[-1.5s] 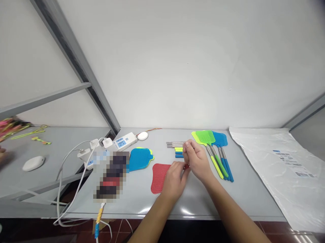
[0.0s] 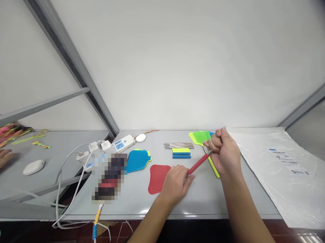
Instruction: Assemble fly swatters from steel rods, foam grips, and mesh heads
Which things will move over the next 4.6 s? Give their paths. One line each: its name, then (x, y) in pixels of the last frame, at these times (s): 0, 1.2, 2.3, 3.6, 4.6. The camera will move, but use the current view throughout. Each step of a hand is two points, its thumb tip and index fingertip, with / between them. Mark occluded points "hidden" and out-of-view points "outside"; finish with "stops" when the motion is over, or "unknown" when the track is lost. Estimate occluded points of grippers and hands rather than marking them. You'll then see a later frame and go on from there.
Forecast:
red mesh swatter head: (158, 178) (158, 178) (158, 178) (167, 170) (202, 132)
red foam grip: (197, 165) (198, 173) hidden hidden (178, 182)
telescopic steel rod: (209, 153) (207, 159) (157, 164) (153, 173) (183, 159)
left hand: (191, 176)/(189, 178) (194, 183)/(196, 194) (156, 178)/(160, 185) (156, 181)/(157, 186) (183, 147)/(185, 165)
right hand: (223, 128)/(219, 137) (213, 134)/(213, 141) (156, 150)/(153, 163) (171, 177)/(174, 176) (200, 140)/(198, 150)

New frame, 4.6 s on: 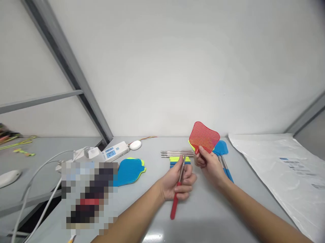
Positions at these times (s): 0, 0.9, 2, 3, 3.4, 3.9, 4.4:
red mesh swatter head: (204, 137) (202, 143) (159, 129) (154, 138) (156, 137) (130, 136) (166, 137)
red foam grip: (175, 201) (174, 202) (184, 175) (187, 169) (190, 169) (190, 174) (218, 209)
telescopic steel rod: (182, 169) (188, 170) (174, 155) (174, 158) (177, 157) (164, 157) (193, 175)
left hand: (182, 155)/(185, 177) (189, 161)/(194, 173) (168, 145)/(177, 147) (161, 142)/(169, 142) (170, 146)/(179, 150) (143, 140)/(149, 144) (182, 151)/(189, 159)
right hand: (201, 147)/(200, 158) (197, 152)/(198, 165) (180, 170)/(183, 164) (181, 169)/(178, 174) (184, 167)/(181, 168) (189, 175)/(190, 182) (187, 163)/(189, 177)

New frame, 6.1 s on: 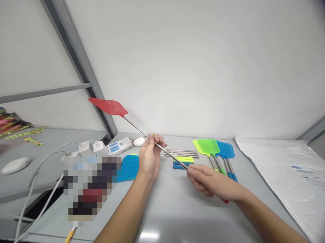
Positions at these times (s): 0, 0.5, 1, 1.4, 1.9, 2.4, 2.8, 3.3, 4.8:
red mesh swatter head: (109, 107) (106, 103) (93, 107) (95, 109) (80, 101) (69, 99) (78, 97) (90, 97) (108, 110)
red foam grip: (221, 196) hidden hidden hidden hidden hidden hidden (243, 194) (239, 199)
telescopic steel rod: (160, 146) (158, 141) (167, 153) (160, 145) (157, 146) (150, 142) (140, 136) (152, 140) (165, 149)
left hand: (153, 135)/(159, 142) (178, 152)/(188, 161) (155, 140)/(163, 148) (176, 149)/(189, 156) (157, 142)/(165, 151) (188, 156)/(198, 164) (190, 159)/(201, 168) (177, 151)/(187, 159) (169, 146)/(173, 158)
right hand: (190, 169)/(199, 183) (191, 166)/(199, 180) (229, 200)/(238, 214) (210, 176)/(215, 186) (217, 186)/(224, 197) (228, 189)/(228, 193) (224, 185)/(226, 188) (238, 196)/(238, 195) (236, 201)/(231, 194)

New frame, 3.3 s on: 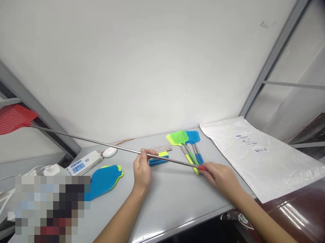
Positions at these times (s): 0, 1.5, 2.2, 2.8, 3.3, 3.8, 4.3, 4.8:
red mesh swatter head: (14, 119) (48, 128) (58, 129) (82, 136) (78, 146) (81, 149) (144, 151) (162, 146)
red foam grip: (204, 169) (201, 174) (205, 171) (203, 174) (201, 176) (205, 174) (202, 176) (209, 171)
telescopic steel rod: (117, 147) (133, 153) (139, 152) (149, 157) (147, 163) (151, 164) (180, 167) (191, 162)
left hand: (144, 151)/(155, 155) (135, 148)/(141, 159) (154, 151)/(154, 166) (135, 149)/(143, 161) (99, 149)/(115, 153) (94, 150)/(111, 151) (162, 157)/(174, 153) (135, 153)/(147, 145)
right hand: (201, 172)/(202, 171) (199, 176)/(196, 172) (202, 174)/(200, 172) (199, 176)/(196, 172) (198, 177)/(195, 174) (201, 175)/(199, 173) (198, 176)/(197, 174) (203, 174)/(201, 172)

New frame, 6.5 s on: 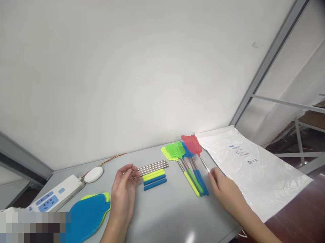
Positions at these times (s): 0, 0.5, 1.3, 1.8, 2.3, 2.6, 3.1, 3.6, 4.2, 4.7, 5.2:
red mesh swatter head: (191, 144) (182, 146) (184, 147) (186, 149) stops
red foam grip: hidden hidden (195, 170) (199, 181) stops
telescopic steel rod: (205, 164) (190, 158) (191, 161) stops
blue mesh swatter head: (87, 216) (87, 216) (87, 216) (87, 216) (87, 216) (87, 216) (82, 226) (78, 228) (131, 234) stops
telescopic steel rod: (151, 165) (151, 165) (151, 165) (151, 165) (151, 165) (151, 165) (151, 165) (150, 171) (146, 169) (159, 149) (195, 160)
left hand: (131, 170)/(132, 166) (145, 172)/(145, 171) (142, 172)/(141, 172) (138, 193)/(139, 189) outside/(99, 222) (102, 224)/(104, 213) (106, 219)/(110, 211) (101, 219)/(106, 213) (158, 228)/(162, 228) (147, 198)/(146, 194) (146, 196)/(148, 193)
right hand: (210, 174)/(210, 178) (194, 164)/(195, 167) (196, 173)/(196, 173) (195, 181)/(194, 183) (163, 227)/(162, 220) (156, 200)/(158, 198) (140, 169)/(142, 172) (139, 173)/(142, 175) (139, 169)/(141, 171) (158, 144)/(157, 143) (196, 157)/(191, 159)

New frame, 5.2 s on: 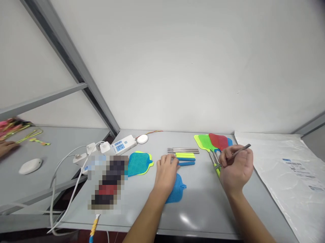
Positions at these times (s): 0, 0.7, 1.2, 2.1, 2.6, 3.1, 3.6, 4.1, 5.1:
telescopic steel rod: (236, 153) (222, 168) (215, 160) (199, 163) (201, 163) hidden hidden hidden (204, 146)
blue foam grip: (185, 163) (192, 174) (194, 174) (193, 172) (196, 172) (195, 172) (195, 173) (195, 172) (190, 166)
left hand: (177, 165)/(179, 164) (196, 176)/(197, 172) (199, 177)/(200, 172) (197, 175)/(199, 171) (198, 177)/(199, 173) (197, 176)/(198, 173) (197, 178)/(195, 175) (196, 179)/(194, 177) (190, 176)/(188, 181)
right hand: (243, 150)/(235, 150) (233, 160)/(221, 164) (228, 151)/(220, 162) (197, 165)/(190, 159) (201, 147)/(200, 160) (200, 151)/(200, 162) (196, 151)/(198, 162) (195, 159)/(193, 152) (198, 156)/(196, 157)

